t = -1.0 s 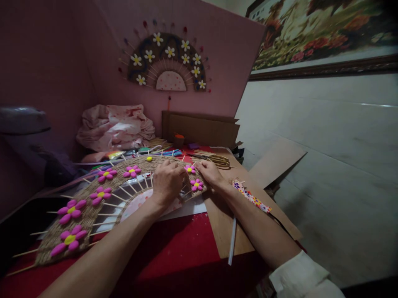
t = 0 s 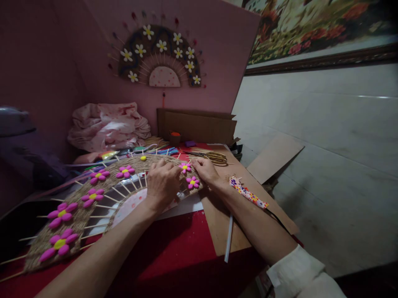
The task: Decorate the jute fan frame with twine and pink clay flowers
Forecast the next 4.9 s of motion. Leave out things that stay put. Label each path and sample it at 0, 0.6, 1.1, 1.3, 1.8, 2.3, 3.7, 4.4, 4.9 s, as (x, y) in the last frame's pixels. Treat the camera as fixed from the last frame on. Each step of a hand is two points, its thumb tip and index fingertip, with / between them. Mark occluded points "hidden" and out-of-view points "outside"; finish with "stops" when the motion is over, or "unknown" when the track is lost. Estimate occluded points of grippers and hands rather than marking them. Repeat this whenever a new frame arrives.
small pink clay petal: (182, 166) (181, 167) (165, 161) (167, 162) (178, 167) (178, 167) (181, 169) (182, 167) (180, 164)
left hand: (180, 172)/(181, 174) (180, 180)/(187, 171) (175, 158)/(172, 160) (174, 159)/(171, 159) (182, 165)/(179, 167) (178, 163)/(173, 164) (184, 174)/(182, 173) (182, 172)/(180, 172) (181, 164)/(182, 168)
right hand: (191, 158)/(193, 169) (191, 157)/(194, 169) (192, 159)/(192, 167) (193, 156)/(193, 161) (180, 171)/(180, 170) (181, 169)/(182, 171) (192, 162)/(189, 164) (192, 163)/(192, 166) (189, 160)/(185, 160)

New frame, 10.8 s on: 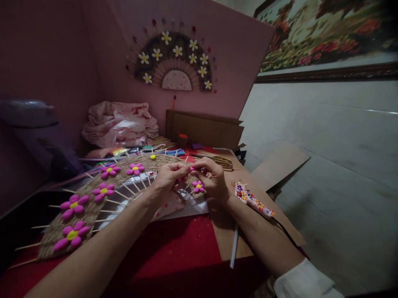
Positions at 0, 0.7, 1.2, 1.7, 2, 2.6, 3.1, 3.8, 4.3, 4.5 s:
left hand: (194, 167)/(188, 175) (194, 167)/(189, 173) (192, 165)/(188, 174) (194, 168)/(189, 174) (193, 166)/(189, 172) (189, 175)/(187, 178) (191, 173)/(187, 177) (191, 174)/(188, 172) (187, 179)/(189, 177) (187, 180)/(191, 175)
right hand: (192, 171)/(192, 170) (192, 171)/(192, 168) (193, 170)/(193, 169) (192, 169)/(193, 168) (199, 162)/(197, 162) (200, 160)/(196, 168) stops

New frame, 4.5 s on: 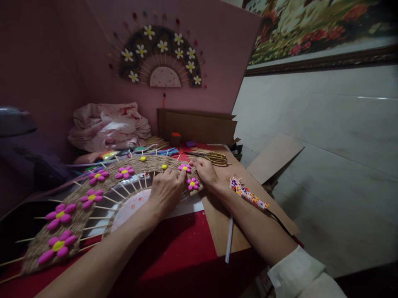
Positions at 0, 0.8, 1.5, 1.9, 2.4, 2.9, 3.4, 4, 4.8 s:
left hand: (180, 179)/(184, 174) (178, 182)/(184, 172) (176, 177)/(178, 173) (177, 177)/(178, 174) (178, 175)/(179, 168) (183, 181)/(190, 169) (180, 178)/(186, 165) (175, 175)/(181, 171) (176, 174)/(181, 166)

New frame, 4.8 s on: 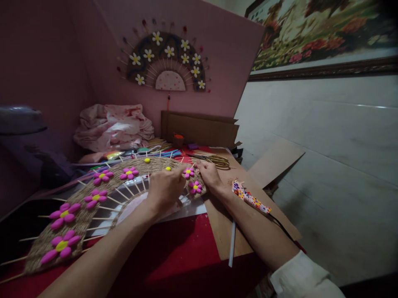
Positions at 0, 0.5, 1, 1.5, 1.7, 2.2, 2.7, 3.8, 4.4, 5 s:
small pink clay piece: hidden (173, 164) (185, 171) (186, 173) (186, 172) stops
left hand: (180, 176)/(185, 168) (184, 161)/(182, 164) (188, 167)/(185, 169) (188, 171)/(181, 170) (187, 172)/(182, 170) (188, 173)/(184, 170) (185, 172)/(183, 166) (188, 171)/(183, 179) stops
right hand: (196, 159)/(194, 171) (196, 164)/(193, 160) (187, 175)/(183, 171) (186, 176)/(184, 174) (185, 177)/(186, 171) (188, 176)/(184, 173) (186, 176)/(189, 176) (187, 174)/(186, 171) stops

